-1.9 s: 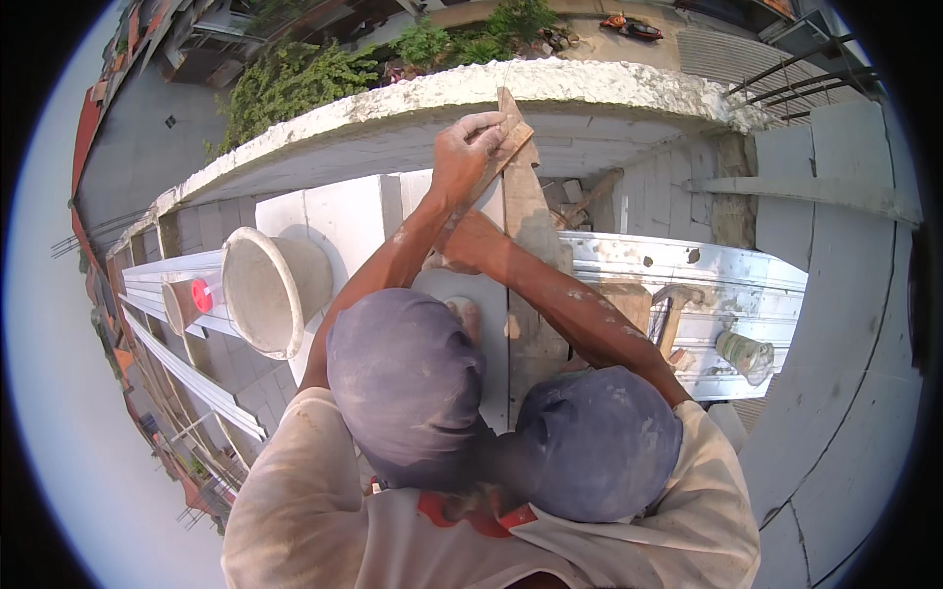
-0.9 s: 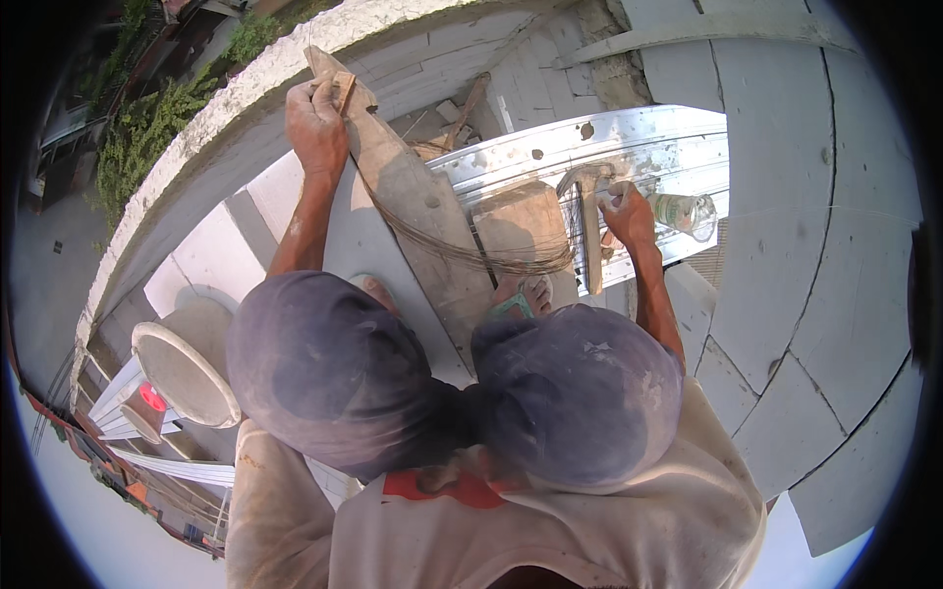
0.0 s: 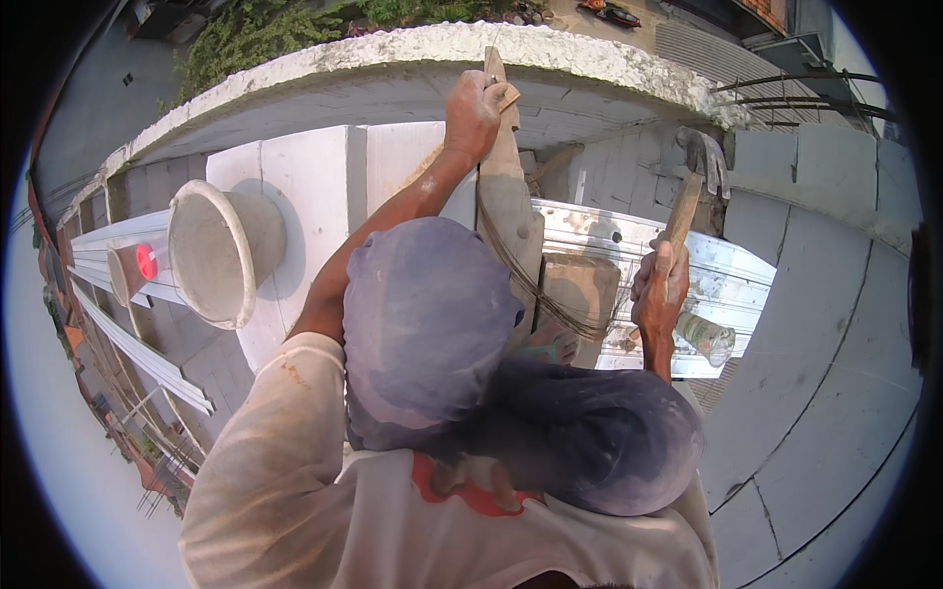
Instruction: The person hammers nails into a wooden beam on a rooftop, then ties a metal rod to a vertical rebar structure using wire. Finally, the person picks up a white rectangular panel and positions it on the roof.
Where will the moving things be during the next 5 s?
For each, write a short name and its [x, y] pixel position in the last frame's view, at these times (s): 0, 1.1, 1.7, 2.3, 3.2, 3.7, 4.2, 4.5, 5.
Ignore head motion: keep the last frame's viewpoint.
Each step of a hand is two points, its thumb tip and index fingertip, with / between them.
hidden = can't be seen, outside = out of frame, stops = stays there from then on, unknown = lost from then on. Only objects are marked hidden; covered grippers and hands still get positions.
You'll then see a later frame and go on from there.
claw hammer with wooden handle: [685, 206] [525, 109] [550, 87] [565, 69] [572, 138] [585, 137] [555, 120] [583, 100] [552, 131]
long thin wooden strip: [420, 174] [324, 285] [324, 287] [319, 289] [429, 158] [497, 95] [497, 99] [500, 95] [496, 102]
left hand: [502, 86]/[497, 88] [498, 89]/[493, 85] [502, 92]/[495, 88] [496, 93]/[494, 86] [485, 83]/[482, 67] [495, 113]/[477, 92] [490, 113]/[474, 100] [493, 111]/[477, 98] [498, 118]/[482, 104]
right hand: [664, 244]/[651, 249] [549, 151]/[567, 173] [575, 147]/[577, 175] [584, 147]/[572, 163] [519, 177]/[520, 175] [575, 184]/[567, 198] [564, 162]/[571, 188] [573, 156]/[577, 178] [568, 167]/[578, 182]

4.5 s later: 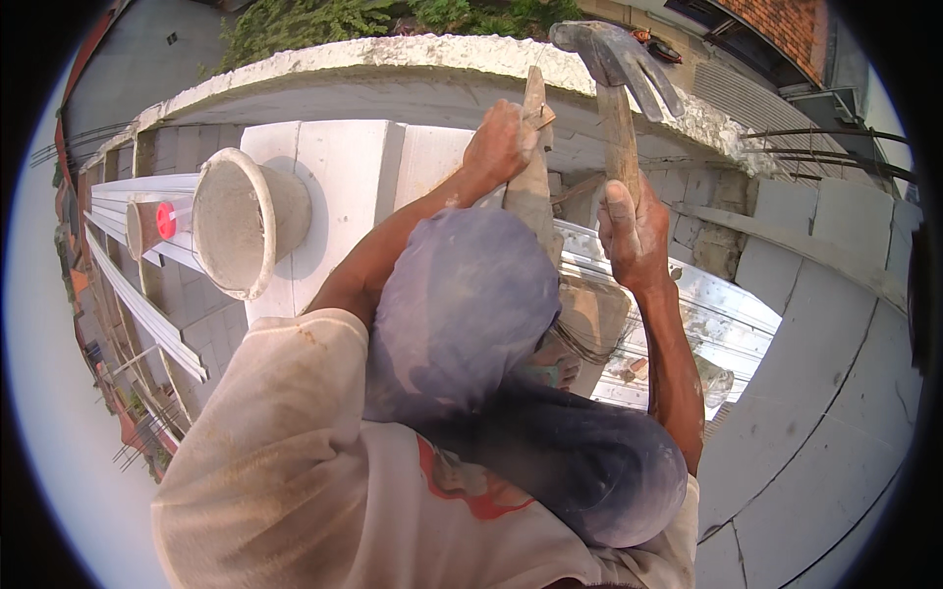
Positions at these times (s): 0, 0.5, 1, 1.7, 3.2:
claw hammer with wooden handle: [617, 130] [585, 157] [582, 155] [685, 329] [683, 338]
long thin wooden strip: [542, 118] [538, 124] [537, 123] [535, 123] [344, 276]
left hand: [534, 132]/[521, 117] [537, 139]/[524, 123] [534, 117]/[520, 104] [536, 139]/[506, 130] [454, 199]/[430, 183]
right hand: [602, 183]/[604, 206] [596, 194]/[604, 211] [590, 189]/[602, 226] [661, 342]/[668, 351] [540, 276]/[542, 272]

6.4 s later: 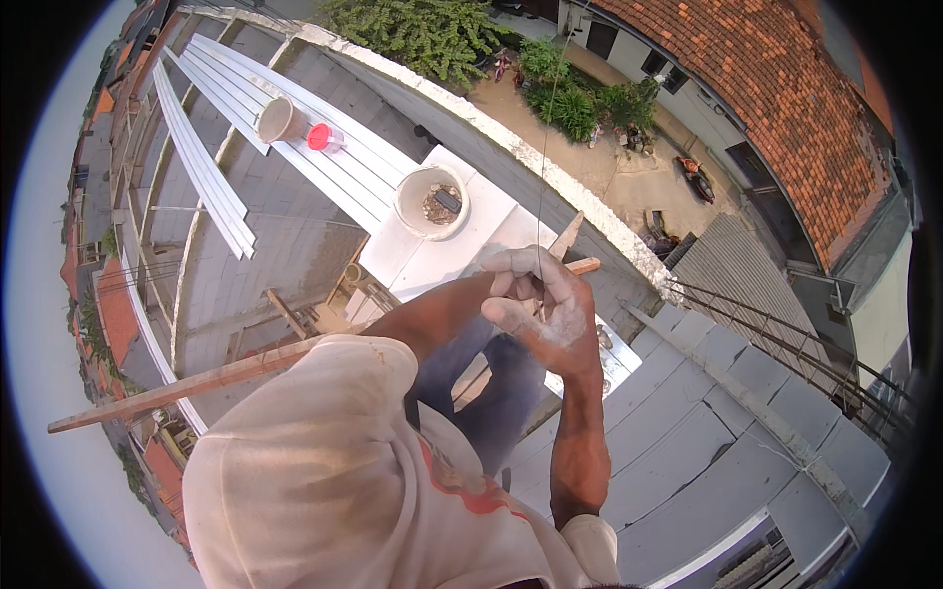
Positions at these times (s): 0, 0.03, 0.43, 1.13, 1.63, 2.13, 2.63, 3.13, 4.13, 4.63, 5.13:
long thin wooden strip: [280, 359] [269, 359] [243, 197] hidden hidden [792, 387] [726, 332] [699, 338] [677, 278] [729, 329] [749, 345]
piece of thin tie wire: [539, 206] [499, 204] [254, 205] hidden hidden hidden hidden hidden hidden hidden hidden
left hand: [546, 282]/[529, 278] [546, 287]/[529, 284] [557, 336]/[547, 330] unknown
right hand: [483, 316]/[491, 268] [450, 322]/[460, 265] [269, 334]/[284, 244] [604, 327]/[633, 317] [641, 352]/[628, 344] outside outside [813, 555]/[822, 529] [826, 438]/[803, 420] [802, 411]/[793, 409] [817, 425]/[805, 422]

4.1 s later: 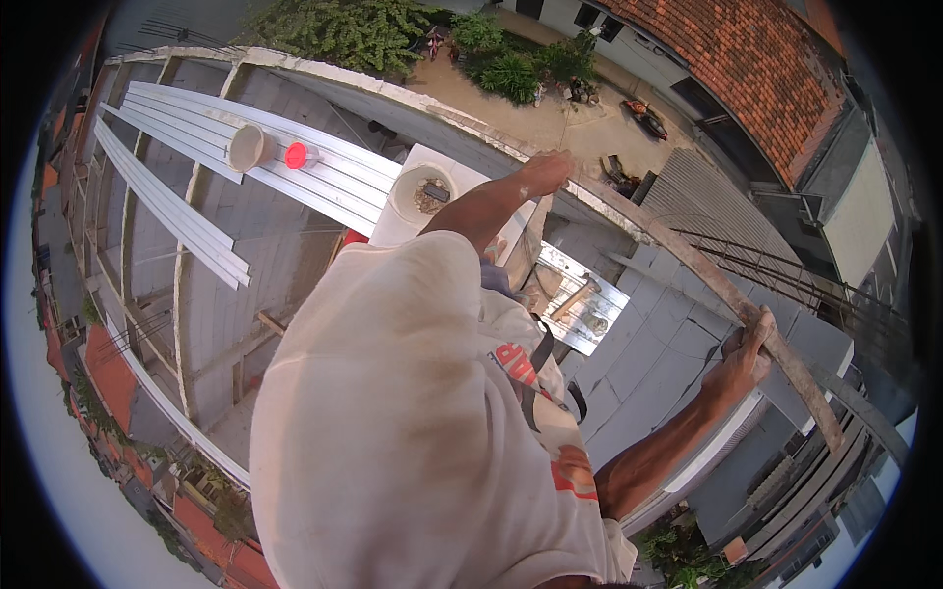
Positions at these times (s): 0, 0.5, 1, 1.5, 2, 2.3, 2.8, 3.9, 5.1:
long thin wooden strip: [648, 228] [693, 256] [711, 265] [711, 265] [698, 256] [691, 258] [681, 244] [664, 230] [664, 230]
piece of thin tie wire: hidden hidden hidden [729, 342] [761, 350] [717, 395] [657, 415] hidden hidden
left hand: [558, 173]/[567, 166] [593, 195]/[604, 177] [628, 215]/[630, 202] [643, 225]/[645, 212] [643, 225]/[645, 210] [644, 231]/[647, 214] [647, 231]/[654, 211] [517, 290]/[526, 299] [320, 187]/[318, 182]
right hand: [769, 315]/[754, 308] [759, 305]/[753, 305] [777, 315]/[768, 314] [783, 327]/[773, 327] [775, 360]/[759, 353] [718, 411]/[701, 409] [664, 461]/[649, 456] [531, 329]/[528, 323] [569, 307]/[570, 306]

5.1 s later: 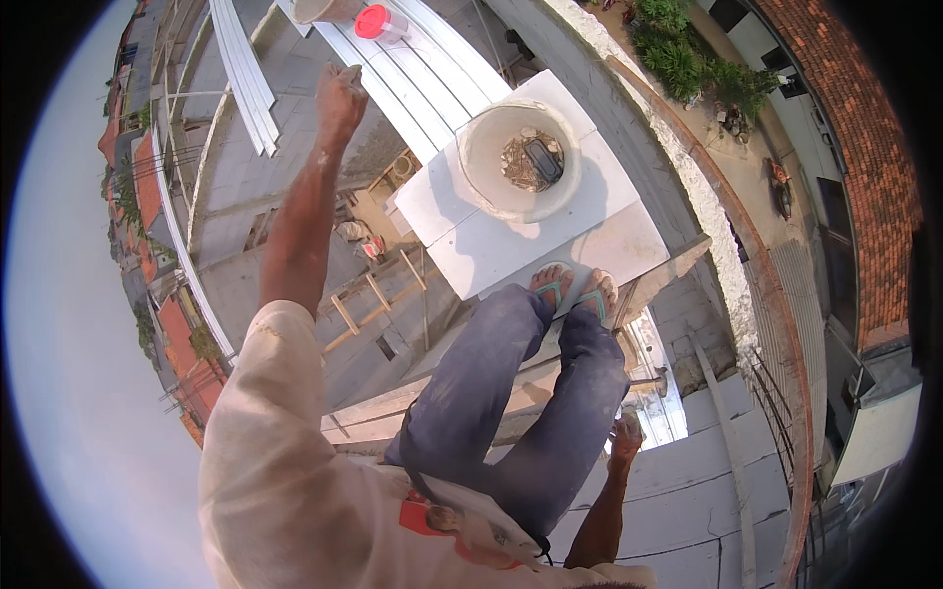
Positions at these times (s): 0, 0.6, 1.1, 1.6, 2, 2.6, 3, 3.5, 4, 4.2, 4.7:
claw hammer with wooden handle: hidden hidden [642, 398] [673, 381] [709, 359] [732, 147] [675, 67] [626, 28] [616, 35] [623, 8] outside
long thin wooden strip: [759, 258] [759, 258] [759, 258] [759, 258] [787, 204] [797, 217] [790, 215] [776, 201] [765, 194] [773, 205] [772, 202]
left hand: [355, 76]/[357, 67] [417, 69]/[416, 67] [393, 32]/[408, 30] [676, 79]/[671, 66] [715, 125]/[697, 129] [723, 137]/[709, 136] [728, 140]/[717, 144] [718, 136]/[704, 143] stops
right hand: [621, 421]/[622, 416] [630, 398]/[638, 399] [622, 385]/[627, 398] [650, 379]/[649, 385] [691, 358]/[689, 360] [719, 169]/[719, 161] [695, 88]/[692, 68] [648, 51]/[637, 29] [637, 48]/[625, 28] [643, 34]/[636, 11] [641, 32]/[635, 9]

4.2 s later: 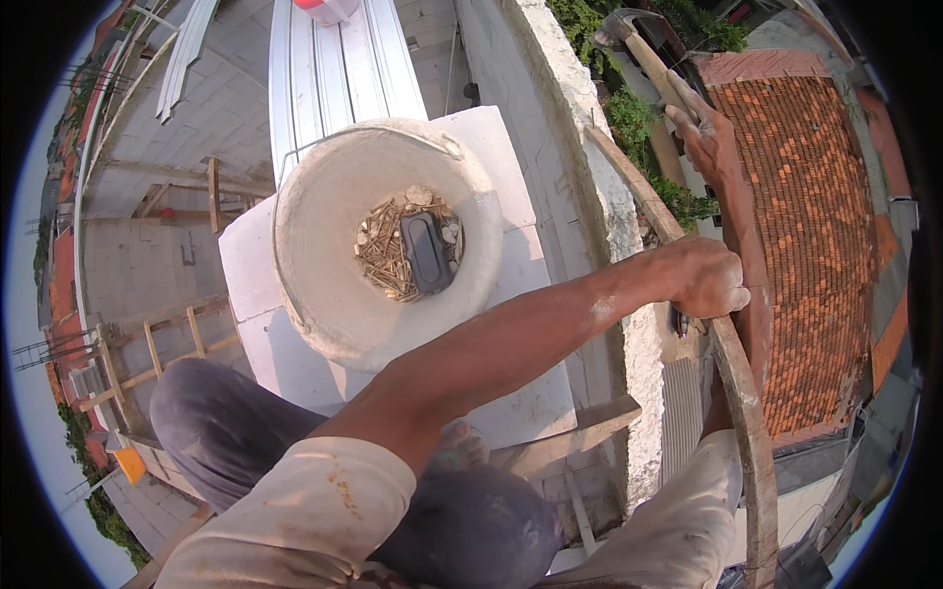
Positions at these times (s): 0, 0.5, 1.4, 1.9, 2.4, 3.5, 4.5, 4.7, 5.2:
claw hammer with wooden handle: [651, 68] [657, 54] [642, 98] [628, 98] [628, 74] [675, 52] [659, 72] [632, 101] [656, 122]
long thin wooden strip: [735, 375] [735, 372] [745, 366] [740, 350] [745, 357] [744, 372] [744, 375] [742, 367] [736, 376]
right hand: [669, 108]/[673, 75] [668, 104]/[672, 72] [663, 133]/[661, 102] [666, 135]/[667, 105] [647, 106]/[646, 75] [675, 110]/[681, 78] [658, 117]/[659, 86] [657, 128]/[652, 98] [657, 147]/[661, 118]

